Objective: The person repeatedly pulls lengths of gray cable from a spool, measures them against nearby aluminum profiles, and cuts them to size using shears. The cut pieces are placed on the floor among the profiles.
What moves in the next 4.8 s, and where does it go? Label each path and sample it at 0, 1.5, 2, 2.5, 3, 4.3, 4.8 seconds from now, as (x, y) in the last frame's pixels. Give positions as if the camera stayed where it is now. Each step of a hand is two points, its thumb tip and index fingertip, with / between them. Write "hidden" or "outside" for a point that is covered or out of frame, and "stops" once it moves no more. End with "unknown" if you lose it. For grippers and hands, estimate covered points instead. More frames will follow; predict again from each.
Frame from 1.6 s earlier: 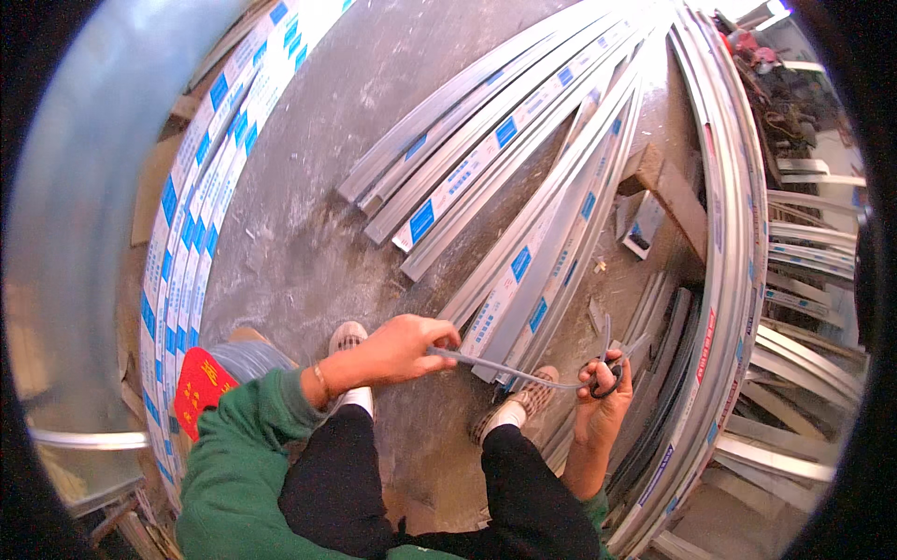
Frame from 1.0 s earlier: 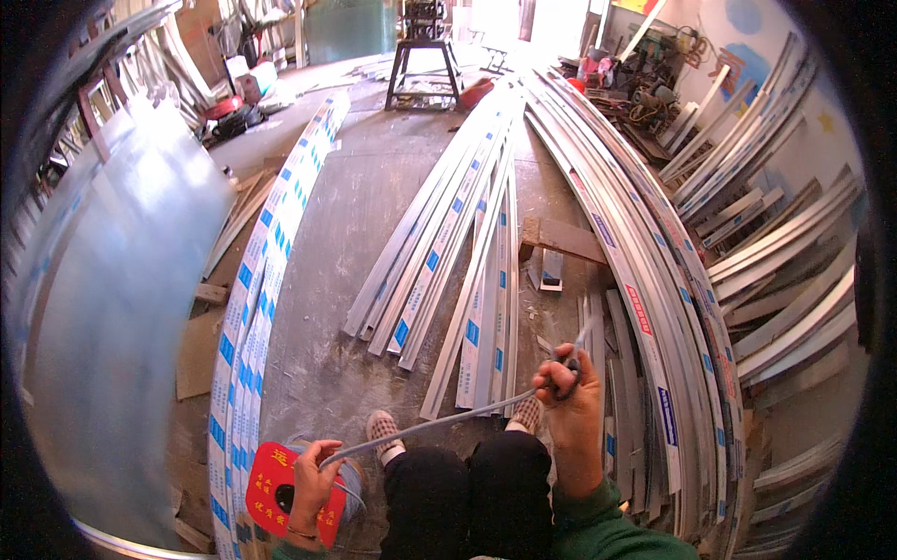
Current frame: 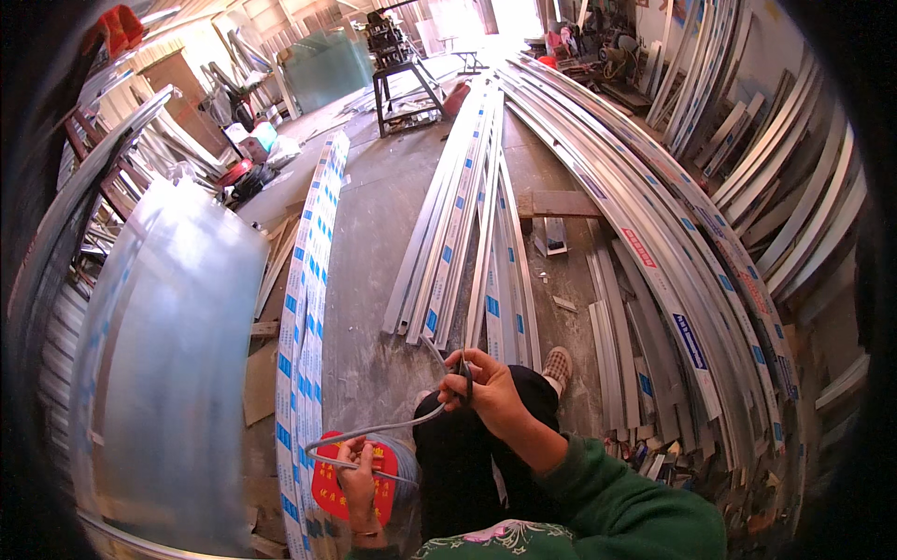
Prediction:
black-handled scissors: (465, 378) (532, 345) (604, 330) (588, 333) (573, 332) (544, 333) (548, 334)
gray cable strip: (376, 428) (444, 425) (479, 423) (480, 443) (478, 453) (443, 389) (455, 390)
left hand: (366, 446)/(363, 439) (375, 448)/(373, 440) (380, 447)/(377, 439) (384, 444)/(381, 436) (386, 443)/(384, 434) (365, 479)/(352, 478) (366, 479)/(358, 480)
right hand: (451, 377)/(448, 365) (539, 336)/(528, 327) (614, 324)/(602, 305) (601, 327)/(585, 308) (584, 325)/(569, 308) (550, 330)/(537, 308) (553, 334)/(543, 312)

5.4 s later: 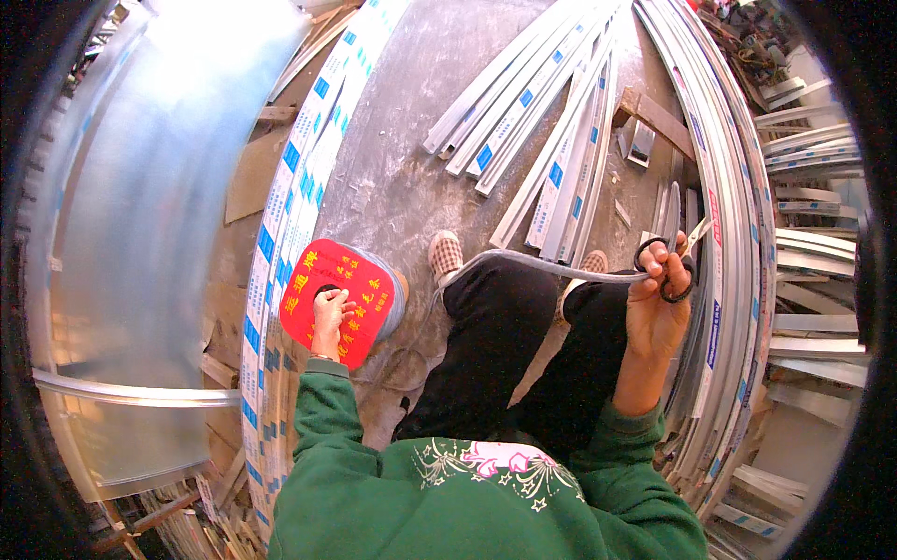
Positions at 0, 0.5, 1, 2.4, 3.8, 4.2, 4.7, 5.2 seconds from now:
black-handled scissors: (674, 260) (676, 264) (677, 269) (695, 279) (645, 265) (669, 266) (687, 270) (680, 233)
gray cable strip: (535, 260) (539, 263) (545, 268) (563, 270) (518, 252) (343, 207) (512, 159) (475, 156)
red cable spool: (338, 300) (330, 289) (320, 280) stops
left hand: (343, 292)/(341, 292) (303, 278)/(310, 274) (366, 267)/(370, 258) (419, 264)/(423, 247) (648, 247)/(647, 244) (241, 255)/(275, 213) (422, 176)/(442, 156) (474, 155)/(462, 158)
right hand: (681, 264)/(679, 232) (682, 267)/(680, 234) (684, 268)/(683, 238) (704, 283)/(703, 250) (625, 264)/(638, 235) (661, 264)/(661, 239) (701, 270)/(686, 237) (674, 226)/(671, 219)

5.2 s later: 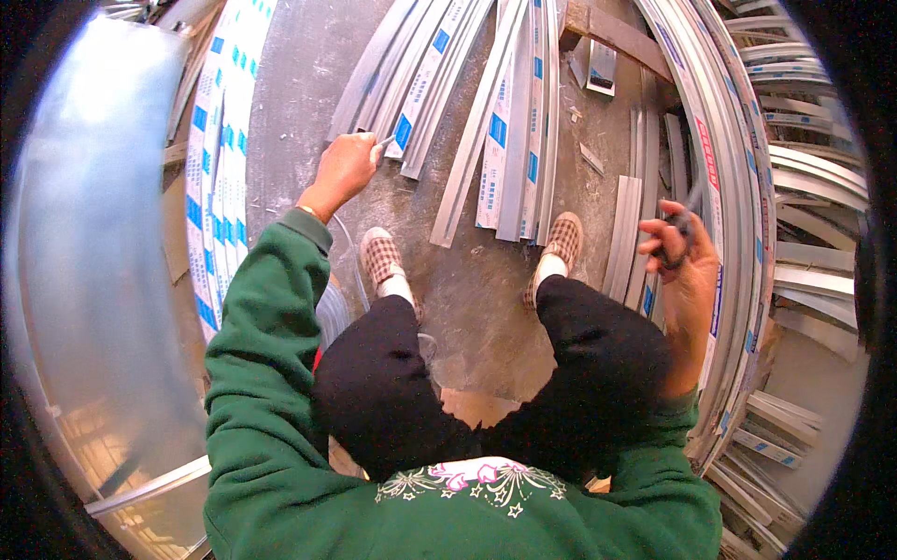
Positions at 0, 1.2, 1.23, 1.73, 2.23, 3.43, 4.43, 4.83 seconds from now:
black-handled scissors: (678, 231) (539, 225) (538, 223) (522, 223) (512, 227) hidden (512, 216) (515, 214)
gray cable strip: (383, 146) (412, 185) (413, 185) (408, 188) (414, 190) (399, 152) (414, 149) (427, 173)
left hand: (380, 147)/(367, 153) (409, 193)/(412, 200) (409, 193)/(412, 200) (405, 198)/(408, 205) (412, 199)/(415, 207) (410, 166)/(405, 169) (409, 162)/(413, 163) (425, 181)/(430, 186)
right hand: (671, 227)/(664, 205) (539, 221)/(533, 224) (538, 220)/(530, 223) (521, 217)/(515, 220) (510, 217)/(505, 219) unknown

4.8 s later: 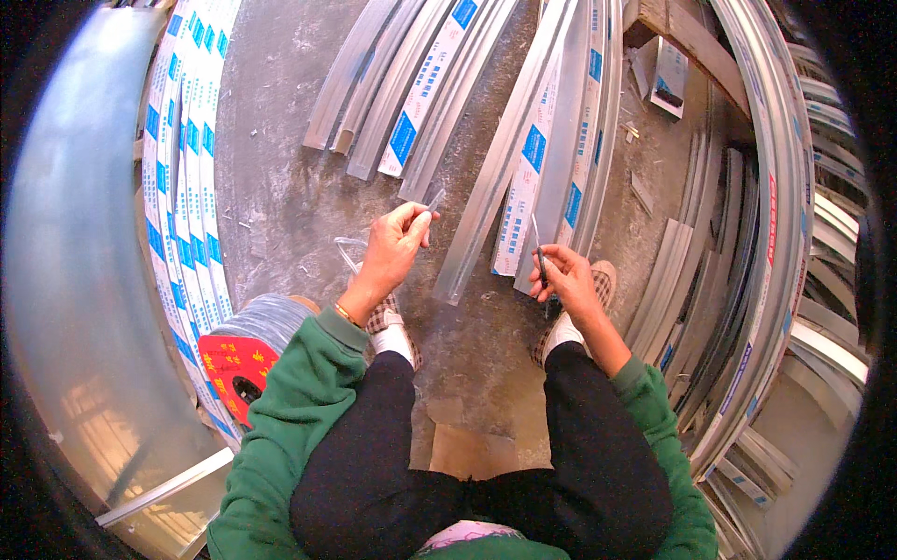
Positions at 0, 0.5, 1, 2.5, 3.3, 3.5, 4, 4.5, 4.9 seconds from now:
black-handled scissors: (541, 260) (560, 257) (567, 256) (534, 267) (535, 282) (539, 275) (538, 277) (541, 276) (608, 261)
gray cable strip: (433, 203) (444, 215) (451, 221) (453, 222) (490, 264) (507, 282) (509, 286) (509, 285) (525, 268)
left hand: (429, 216)/(436, 220) (439, 229)/(446, 234) (444, 237)/(451, 241) (446, 238)/(453, 242) (478, 269)/(476, 273) (495, 287)/(490, 291) (497, 293)/(491, 297) (493, 294)/(493, 287) (458, 292)/(457, 277)
right hand: (539, 257)/(534, 254) (550, 253)/(548, 245) (562, 250)/(560, 244) (534, 261)/(532, 259) (522, 278)/(524, 265) (522, 279)/(525, 259) (523, 282)/(527, 259) (530, 279)/(533, 257) (592, 259)/(602, 244)

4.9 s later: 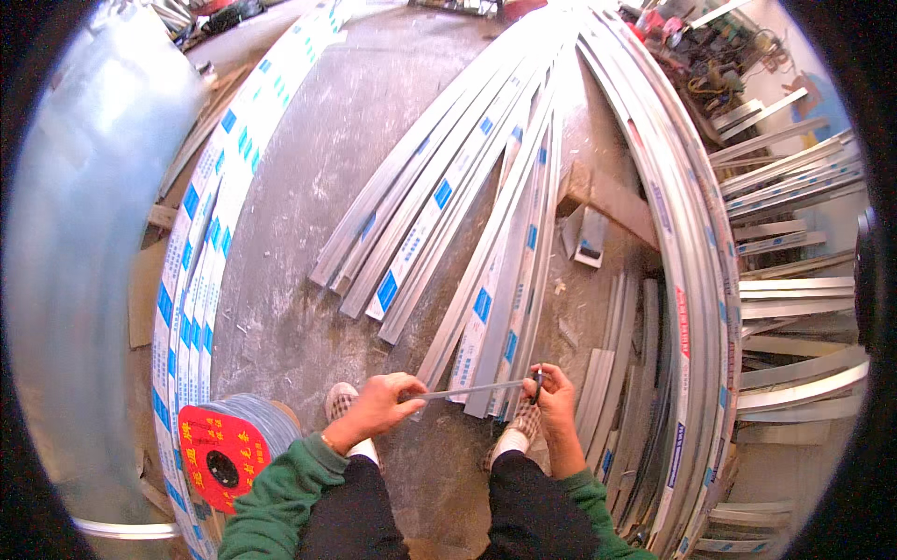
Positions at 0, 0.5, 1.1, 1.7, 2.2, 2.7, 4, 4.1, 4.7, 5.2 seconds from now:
black-handled scissors: (538, 382) (597, 458) (218, 508) (246, 509) (259, 533) stops
gray cable strip: (474, 389) (335, 447) (255, 525) (270, 535) (270, 553) (270, 557) outside outside (193, 520) (201, 519)
left hand: (424, 403)/(423, 393) (321, 466)/(324, 457) (254, 525)/(248, 508) (268, 542)/(253, 521) (261, 553)/(242, 531) outside/(259, 543) outside/(273, 548) stops
right hand: (525, 381)/(533, 370) (612, 453)/(586, 425) (235, 530)/(230, 502) (248, 529)/(241, 496) (269, 545)/(251, 518) (264, 544)/(258, 521) (274, 544)/(253, 518) stops

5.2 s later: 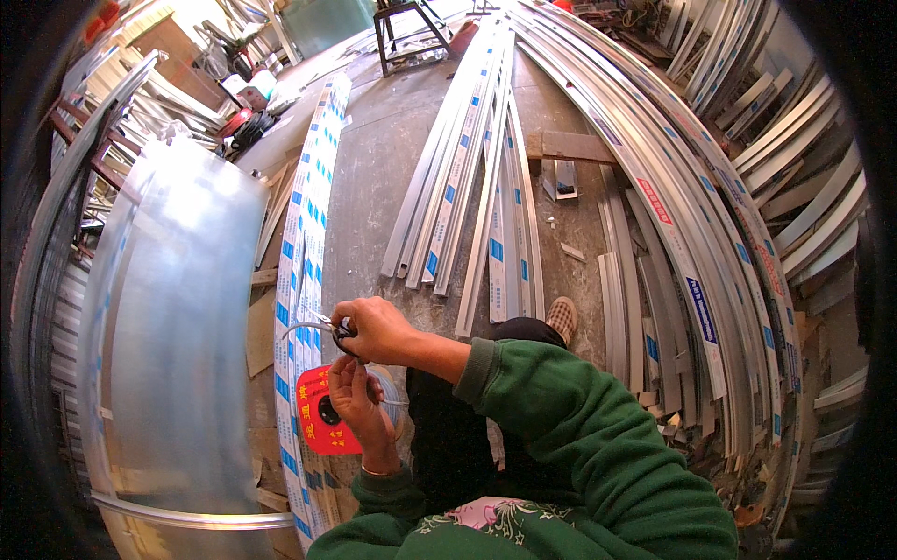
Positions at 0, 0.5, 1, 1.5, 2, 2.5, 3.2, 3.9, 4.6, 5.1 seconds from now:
black-handled scissors: (339, 330) (339, 331) (338, 331) (374, 269) (398, 241) (398, 248) (410, 256) (411, 252) (394, 266) (389, 291)
gray cable strip: (308, 325) (310, 327) (304, 323) (351, 343) (357, 374) (390, 399) (400, 371) (433, 354) (436, 360) (382, 346)
left hand: (358, 366)/(350, 356) (359, 367)/(351, 358) (357, 369)/(350, 358) (344, 407)/(328, 394) (328, 468)/(322, 463) (398, 503)/(389, 491) (337, 456)/(333, 451) (297, 424)/(297, 419) (397, 515)/(399, 512) (380, 468)/(378, 457)
right hand: (347, 338)/(340, 323) (346, 339)/(341, 323) (346, 340)/(341, 326) (367, 275)/(360, 262) (390, 248)/(386, 232) (390, 258)/(390, 241) (401, 264)/(401, 244) (399, 261)/(405, 244) (380, 275)/(384, 257) (380, 295)/(372, 281)

